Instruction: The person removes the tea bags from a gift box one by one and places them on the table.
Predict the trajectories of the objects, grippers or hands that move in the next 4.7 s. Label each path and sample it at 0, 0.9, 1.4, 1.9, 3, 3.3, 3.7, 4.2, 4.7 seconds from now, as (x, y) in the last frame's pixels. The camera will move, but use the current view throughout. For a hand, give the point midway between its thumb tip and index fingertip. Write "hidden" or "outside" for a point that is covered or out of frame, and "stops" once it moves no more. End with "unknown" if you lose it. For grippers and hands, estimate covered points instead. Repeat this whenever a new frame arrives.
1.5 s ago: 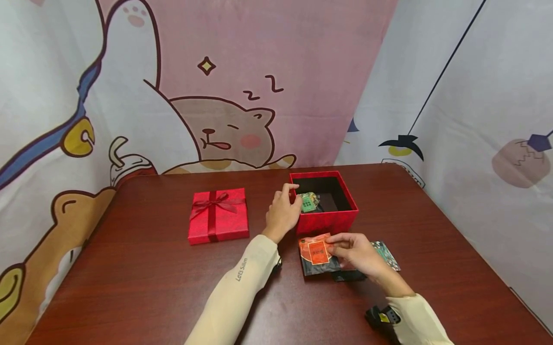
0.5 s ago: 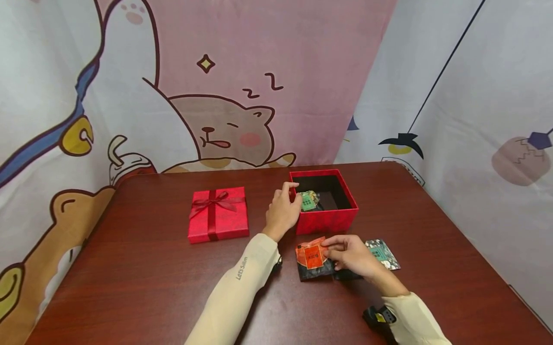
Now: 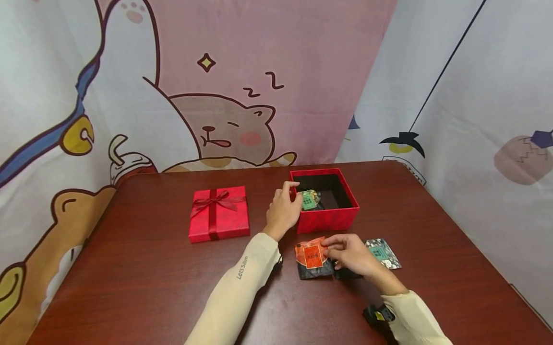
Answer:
right hand: (329, 250) (335, 245) (342, 230) (345, 214) (339, 197) (338, 194) (333, 192) (329, 190) (326, 189)

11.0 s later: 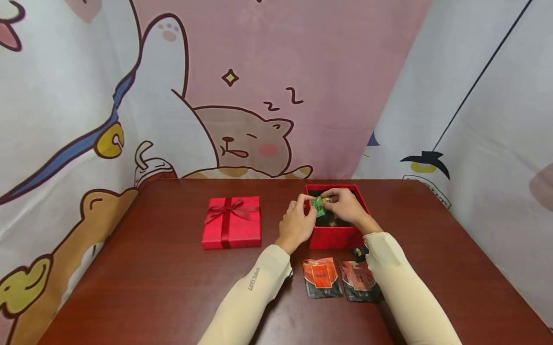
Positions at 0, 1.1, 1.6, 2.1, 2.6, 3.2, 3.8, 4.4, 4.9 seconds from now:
light green and black tea bag: (321, 210) (327, 210) (328, 210) (330, 208) (332, 211) (333, 213) (334, 215) (334, 219) (335, 224)
right hand: (328, 202) (337, 200) (340, 201) (344, 199) (345, 201) (346, 205) (347, 207) (348, 210) (349, 215)

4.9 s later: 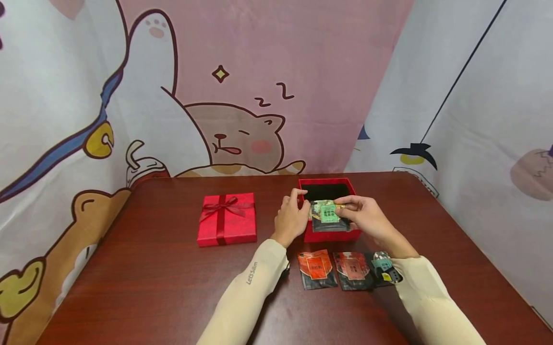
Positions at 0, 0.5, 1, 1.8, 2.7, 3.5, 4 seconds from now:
light green and black tea bag: (328, 216) (329, 220) (332, 224) (332, 237) (334, 249) (333, 261) (330, 272)
right hand: (341, 207) (341, 212) (345, 215) (343, 227) (346, 239) (346, 253) (343, 264)

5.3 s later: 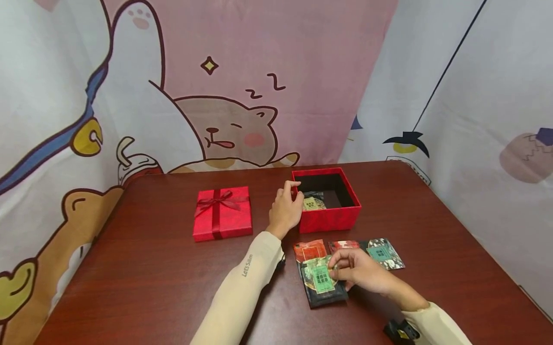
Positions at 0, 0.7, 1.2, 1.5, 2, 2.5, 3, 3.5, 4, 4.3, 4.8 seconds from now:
light green and black tea bag: (323, 282) (324, 288) (325, 295) (326, 299) (327, 302) stops
right hand: (335, 274) (336, 280) (336, 286) (337, 288) (338, 291) (341, 286) (342, 284) (349, 280) (353, 274) (356, 270) (358, 260)

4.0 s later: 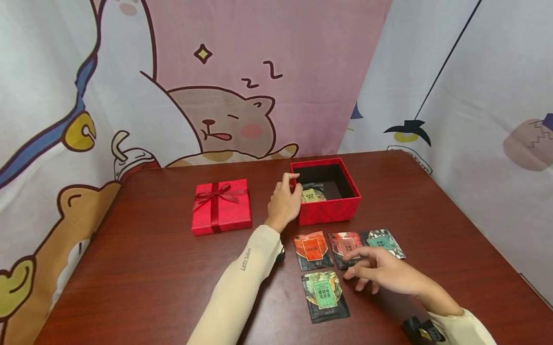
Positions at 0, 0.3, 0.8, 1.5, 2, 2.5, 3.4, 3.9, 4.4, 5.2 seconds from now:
right hand: (354, 265) (357, 261) (359, 251) (358, 241) (355, 234) (350, 223) (347, 206) (344, 203) (344, 197) (347, 191)

